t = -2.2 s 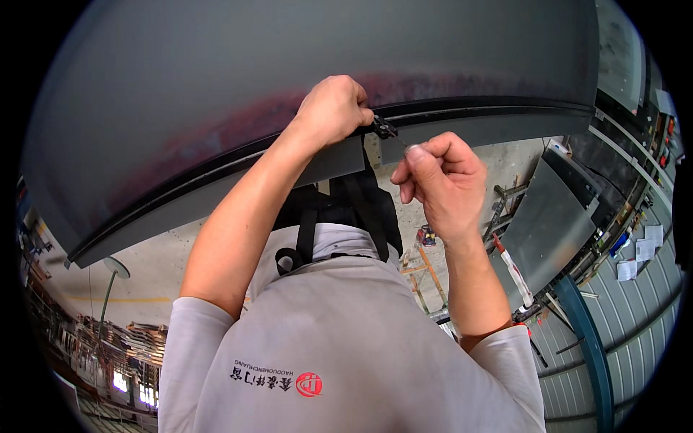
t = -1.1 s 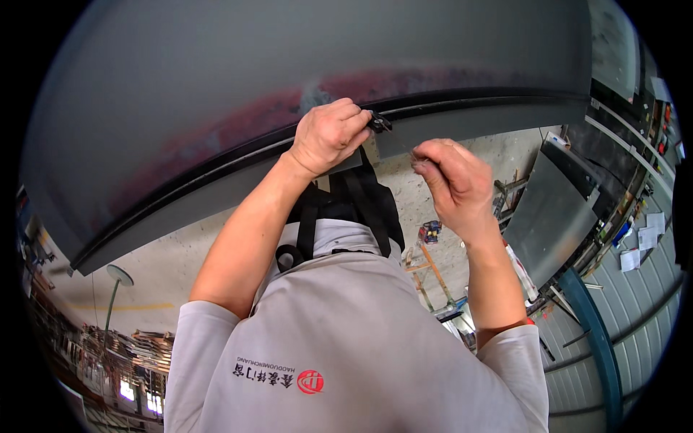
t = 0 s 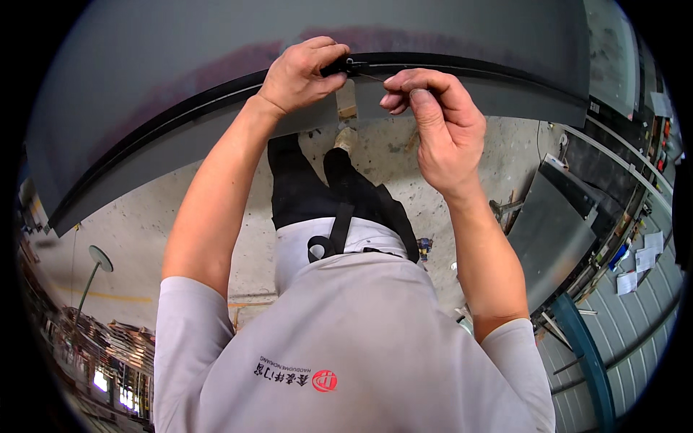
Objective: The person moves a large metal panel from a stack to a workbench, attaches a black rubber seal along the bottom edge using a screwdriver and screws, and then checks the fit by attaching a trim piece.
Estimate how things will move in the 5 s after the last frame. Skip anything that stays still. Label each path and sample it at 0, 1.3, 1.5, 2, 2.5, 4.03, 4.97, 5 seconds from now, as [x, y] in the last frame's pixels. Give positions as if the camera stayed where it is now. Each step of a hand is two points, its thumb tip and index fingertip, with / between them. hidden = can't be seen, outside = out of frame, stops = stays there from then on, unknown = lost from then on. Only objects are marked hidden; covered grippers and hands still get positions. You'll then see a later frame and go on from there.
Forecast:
thin metal scribing tool: [379, 80] [353, 95] [351, 91] [351, 79] [338, 63] [342, 65] [356, 69] [356, 67]
left hand: [342, 75]/[349, 54] [336, 74]/[342, 50] [334, 74]/[339, 50] [327, 74]/[333, 49] [318, 70]/[324, 47] [327, 75]/[330, 52] [334, 75]/[329, 59] [334, 75]/[330, 60]
right hand: [422, 90]/[407, 83] [373, 116]/[370, 111] [370, 118]/[367, 112] [373, 87]/[370, 82] [380, 62]/[349, 61] [380, 62]/[362, 62] [373, 58]/[375, 62] [374, 54]/[377, 61]

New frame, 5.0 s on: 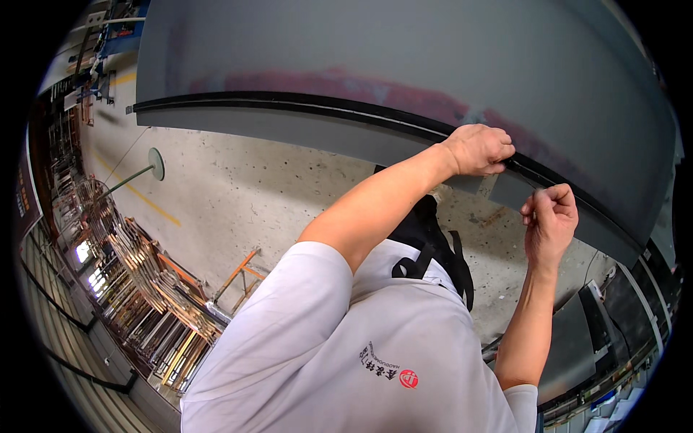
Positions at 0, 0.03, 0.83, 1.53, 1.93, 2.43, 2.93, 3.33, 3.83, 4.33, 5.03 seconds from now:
thin metal scribing tool: [531, 188] [531, 186] [533, 186] hidden hidden hidden hidden hidden hidden hidden [557, 205]
left hand: [501, 168]/[503, 155] [501, 168]/[504, 155] [499, 170]/[502, 156] [495, 173]/[507, 156] [493, 173]/[502, 162] [492, 179]/[497, 166] [498, 182]/[503, 166] [501, 182]/[506, 167] [501, 178]/[508, 163] [501, 177]/[503, 170] [440, 157]/[449, 133]
right hand: [544, 189]/[543, 191] [546, 186]/[544, 191] [552, 183]/[545, 196] [532, 217]/[547, 211] [534, 207]/[535, 226] [523, 215]/[524, 223] [529, 207]/[532, 213] [530, 229]/[535, 225] [521, 207]/[536, 212] [536, 193]/[543, 206] [563, 215]/[569, 209]

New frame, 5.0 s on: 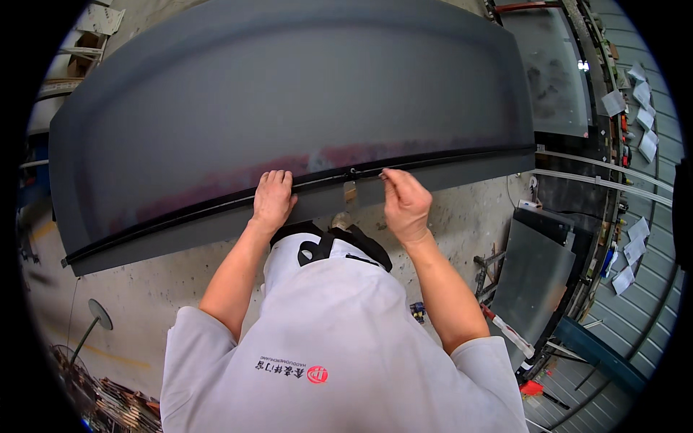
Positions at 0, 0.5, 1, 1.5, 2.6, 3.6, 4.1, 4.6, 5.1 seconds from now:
thin metal scribing tool: [378, 175] [375, 171] [379, 169] [393, 165] [369, 170] [369, 174] hidden hidden hidden
left hand: [293, 196]/[289, 175] [292, 195]/[290, 173] [293, 194]/[289, 174] [293, 194]/[289, 174] [293, 194]/[291, 173] [295, 194]/[291, 174] [287, 191]/[286, 169] [273, 175]/[272, 156] [279, 163]/[276, 150]
right hand: [388, 178]/[389, 171] [387, 173]/[388, 167] [392, 167]/[391, 162] [404, 162]/[400, 160] [381, 165]/[388, 182] [382, 180]/[393, 177] [364, 178]/[371, 186] [356, 164]/[357, 166] [366, 171]/[366, 172]

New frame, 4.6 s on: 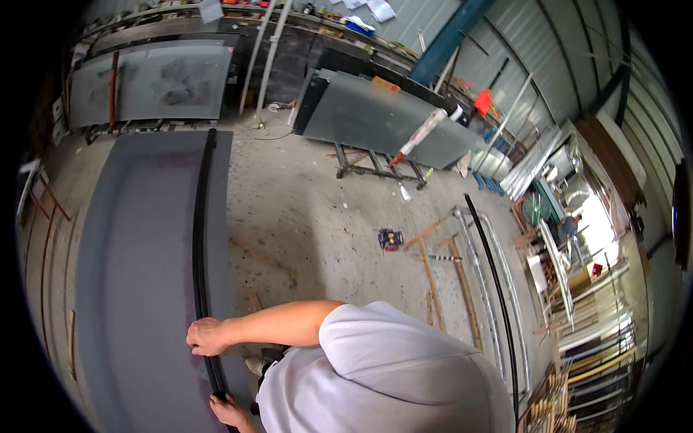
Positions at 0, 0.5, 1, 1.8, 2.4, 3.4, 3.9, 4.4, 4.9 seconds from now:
left hand: [226, 398]/[210, 396] [215, 391]/[205, 392] [275, 395]/[276, 392] outside outside unknown
right hand: [197, 352]/[200, 348] [192, 358]/[195, 355] [281, 389]/[280, 385] outside unknown

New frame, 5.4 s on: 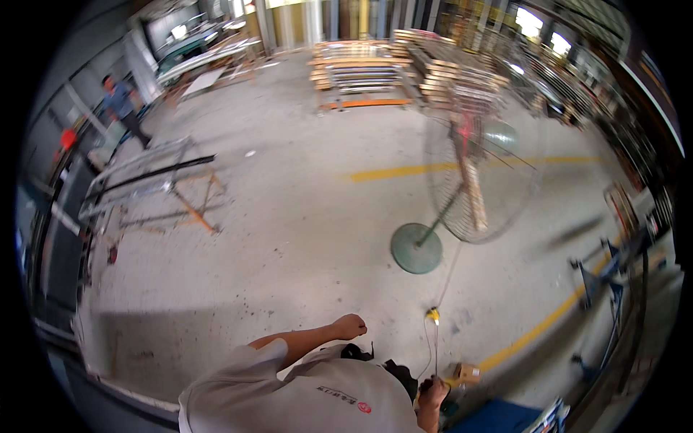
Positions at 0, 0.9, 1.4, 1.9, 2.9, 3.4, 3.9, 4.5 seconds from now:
small black clamp: [427, 386] [322, 189] [291, 142] [259, 116] [263, 117] [230, 111] [184, 113] hidden
left hand: [363, 331]/[357, 333] [253, 206]/[258, 209] [221, 178]/[220, 181] [225, 181]/[224, 186] [232, 173]/[230, 178] [202, 134]/[205, 136] [164, 132]/[165, 135] [131, 145]/[132, 146]
right hand: [433, 378]/[430, 377] [320, 185]/[320, 187] [286, 140]/[287, 143] [254, 117]/[256, 118] [259, 118]/[260, 119] [226, 113]/[227, 114] [181, 114]/[182, 116] [176, 127]/[177, 127]

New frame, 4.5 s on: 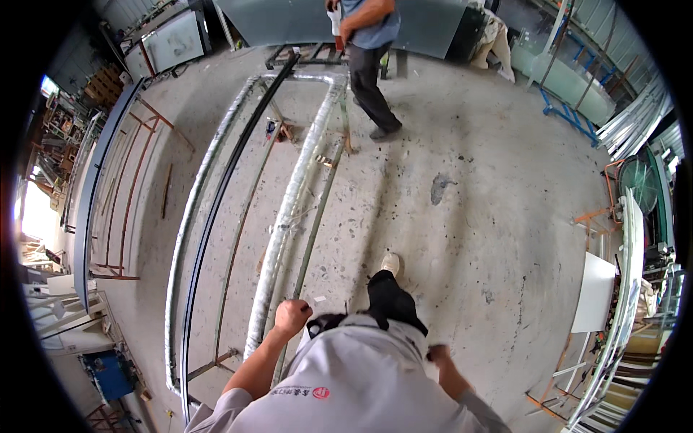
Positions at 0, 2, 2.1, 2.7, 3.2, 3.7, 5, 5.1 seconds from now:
long black trim strip: [220, 192] [251, 109] [252, 110] [254, 112] [233, 86] [209, 82] hidden hidden
left hand: [310, 309]/[305, 310] [290, 66]/[288, 71] [291, 65]/[289, 71] [293, 78]/[292, 83] [299, 73]/[298, 78] [265, 50]/[264, 55] [158, 91]/[159, 92] [155, 92]/[156, 92]
right hand: [428, 350]/[429, 351] [409, 77]/[410, 80] [406, 74]/[407, 77] [402, 72]/[404, 75] [360, 49]/[360, 51] [311, 37]/[313, 39] [209, 58]/[212, 59] [205, 59]/[208, 60]

